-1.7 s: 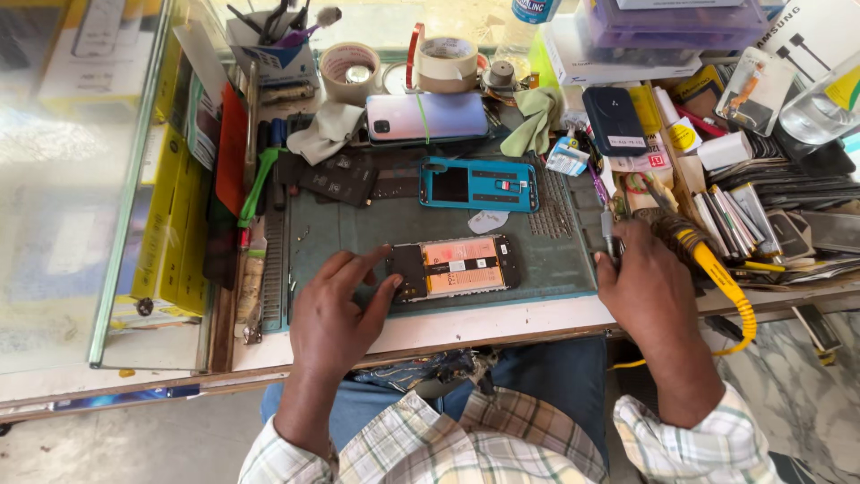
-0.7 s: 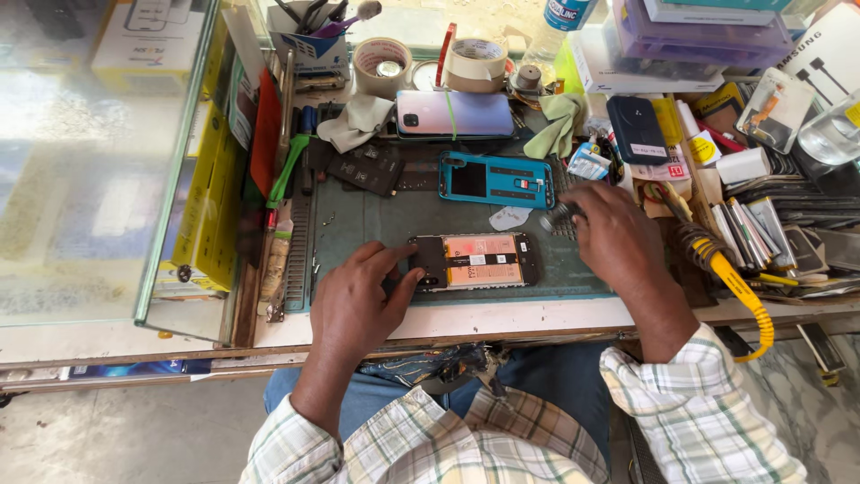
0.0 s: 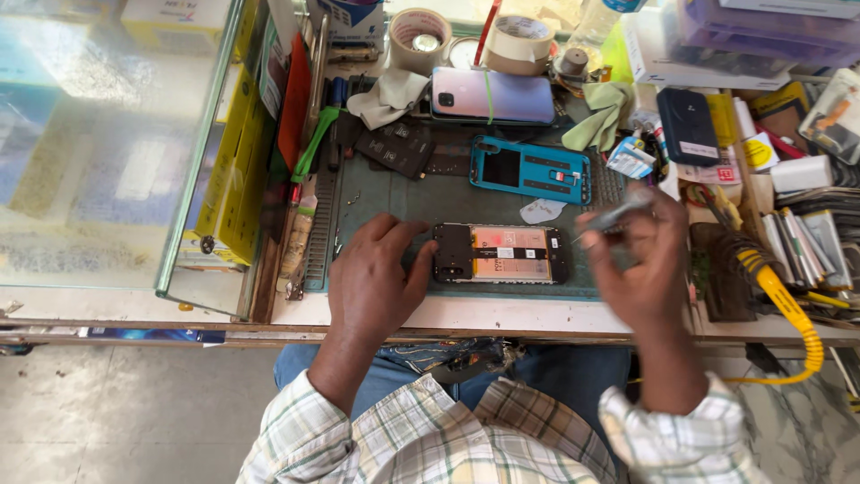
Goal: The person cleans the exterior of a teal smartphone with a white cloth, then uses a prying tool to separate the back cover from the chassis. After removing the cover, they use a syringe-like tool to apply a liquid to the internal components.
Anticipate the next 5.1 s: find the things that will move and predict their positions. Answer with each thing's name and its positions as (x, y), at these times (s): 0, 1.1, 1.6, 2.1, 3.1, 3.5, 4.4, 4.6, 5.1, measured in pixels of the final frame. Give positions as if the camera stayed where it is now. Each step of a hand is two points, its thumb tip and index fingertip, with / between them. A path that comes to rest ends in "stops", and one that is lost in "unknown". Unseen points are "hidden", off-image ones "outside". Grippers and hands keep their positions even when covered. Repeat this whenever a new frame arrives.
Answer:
gray precision screwdriver: (611, 215) (501, 257) (500, 254) (491, 246) (517, 251) stops
left hand: (430, 246)/(422, 228) (438, 253)/(429, 232) (438, 255)/(428, 231) (437, 254)/(430, 232) (452, 267)/(452, 232) (450, 267)/(449, 238) (450, 270)/(448, 246) (443, 268)/(460, 222) (485, 334)/(487, 244)
right hand: (588, 232)/(634, 191) (484, 281)/(518, 228) (487, 271)/(495, 217) (488, 256)/(485, 201) (511, 262)/(509, 215) (514, 265)/(510, 219) (514, 274)/(515, 214) (520, 270)/(518, 217) (510, 274)/(519, 215)

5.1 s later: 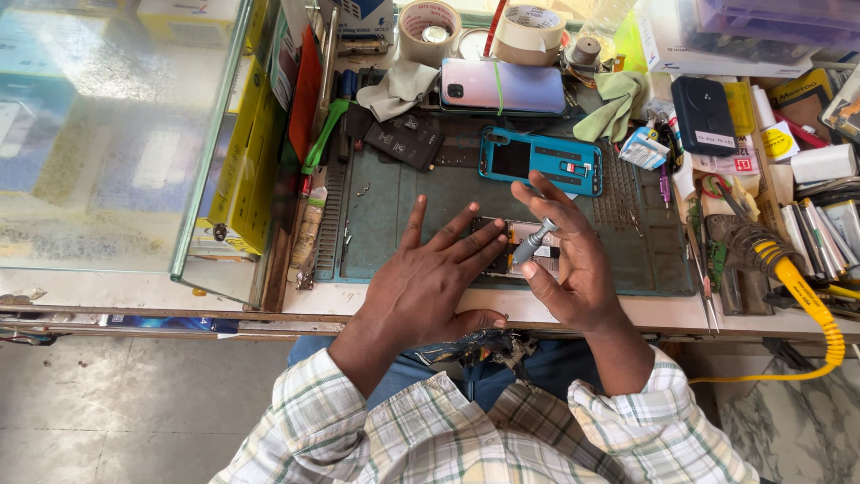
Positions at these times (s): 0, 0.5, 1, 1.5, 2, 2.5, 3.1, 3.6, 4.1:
gray precision screwdriver: (532, 242) (535, 241) (536, 240) (538, 234) (601, 177) (622, 121) (561, 218) (548, 223) (538, 237)
left hand: (499, 325)/(501, 234) (508, 324)/(505, 232) (507, 325)/(505, 228) (506, 317)/(484, 215) (505, 305)/(481, 210) stops
right hand: (525, 264)/(535, 203) (541, 254)/(538, 199) (546, 250)/(536, 200) (524, 256)/(546, 186) (574, 199)/(596, 149) (602, 125)/(613, 115) (538, 234)/(580, 167) (525, 241)/(551, 188) (523, 252)/(526, 208)

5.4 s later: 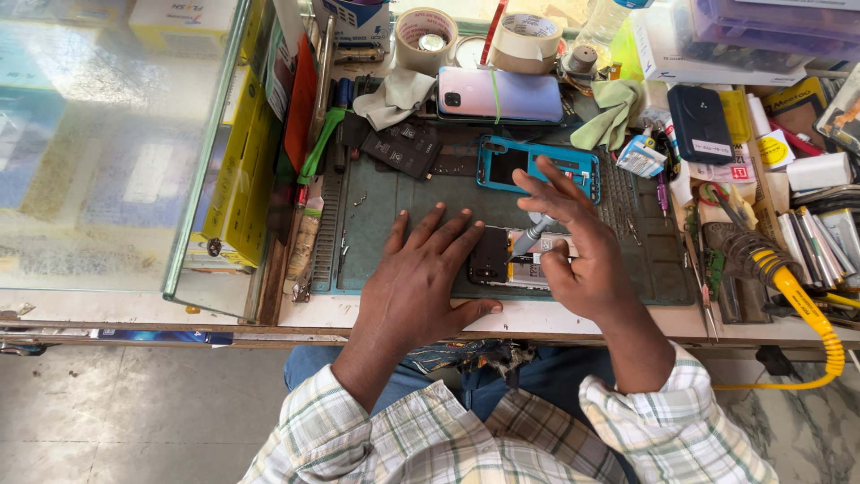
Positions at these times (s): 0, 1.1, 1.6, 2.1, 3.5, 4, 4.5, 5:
gray precision screwdriver: (529, 235) (529, 234) (527, 240) (527, 235) (537, 227) (545, 227) (631, 144) (627, 144)
right hand: (547, 249)/(520, 201) (538, 249)/(525, 202) (540, 249)/(523, 207) (535, 253)/(523, 198) (524, 250)/(547, 181) (529, 249)/(551, 182) (599, 153)/(617, 139) (596, 149)/(610, 141)

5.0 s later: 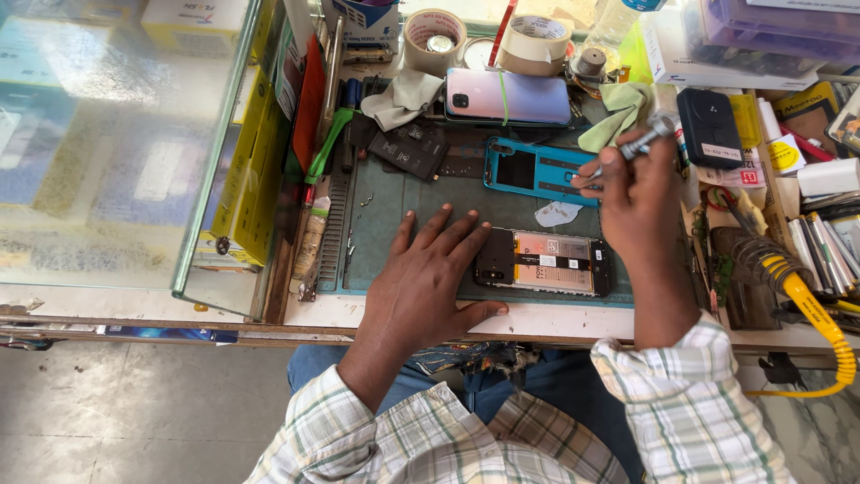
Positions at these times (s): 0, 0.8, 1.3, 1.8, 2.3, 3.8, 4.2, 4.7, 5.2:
gray precision screwdriver: (633, 148) (551, 217) (548, 222) (508, 216) (477, 197) (542, 219) (547, 226) (532, 225) (533, 224)
right hand: (601, 153)/(615, 145) (525, 233)/(554, 178) (517, 236)/(543, 191) (528, 240)/(515, 196) (477, 250)/(488, 231) (525, 235)/(548, 185) (516, 239)/(544, 199) (527, 229)/(529, 188) (539, 232)/(534, 186)

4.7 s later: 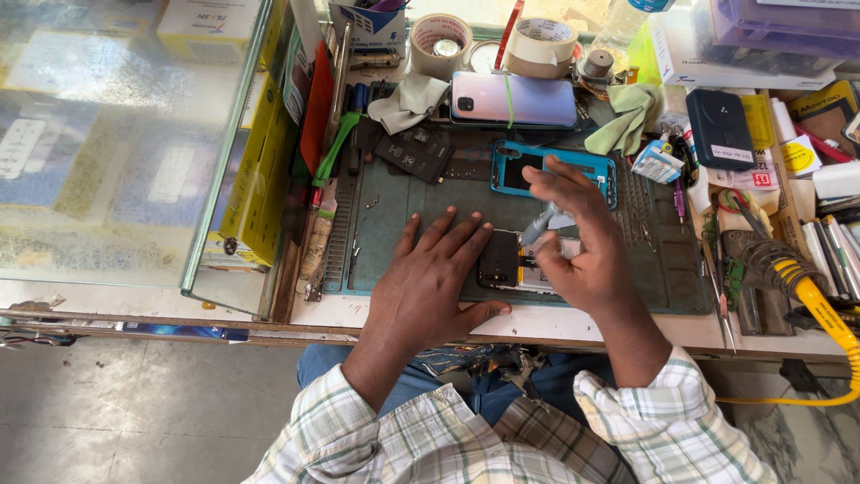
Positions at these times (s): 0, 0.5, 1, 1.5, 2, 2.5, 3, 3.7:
right hand: (533, 230)/(535, 189) (546, 233)/(539, 187) (550, 231)/(541, 181) (546, 233)/(540, 181) (544, 231)/(540, 177) (547, 230)/(539, 179) stops

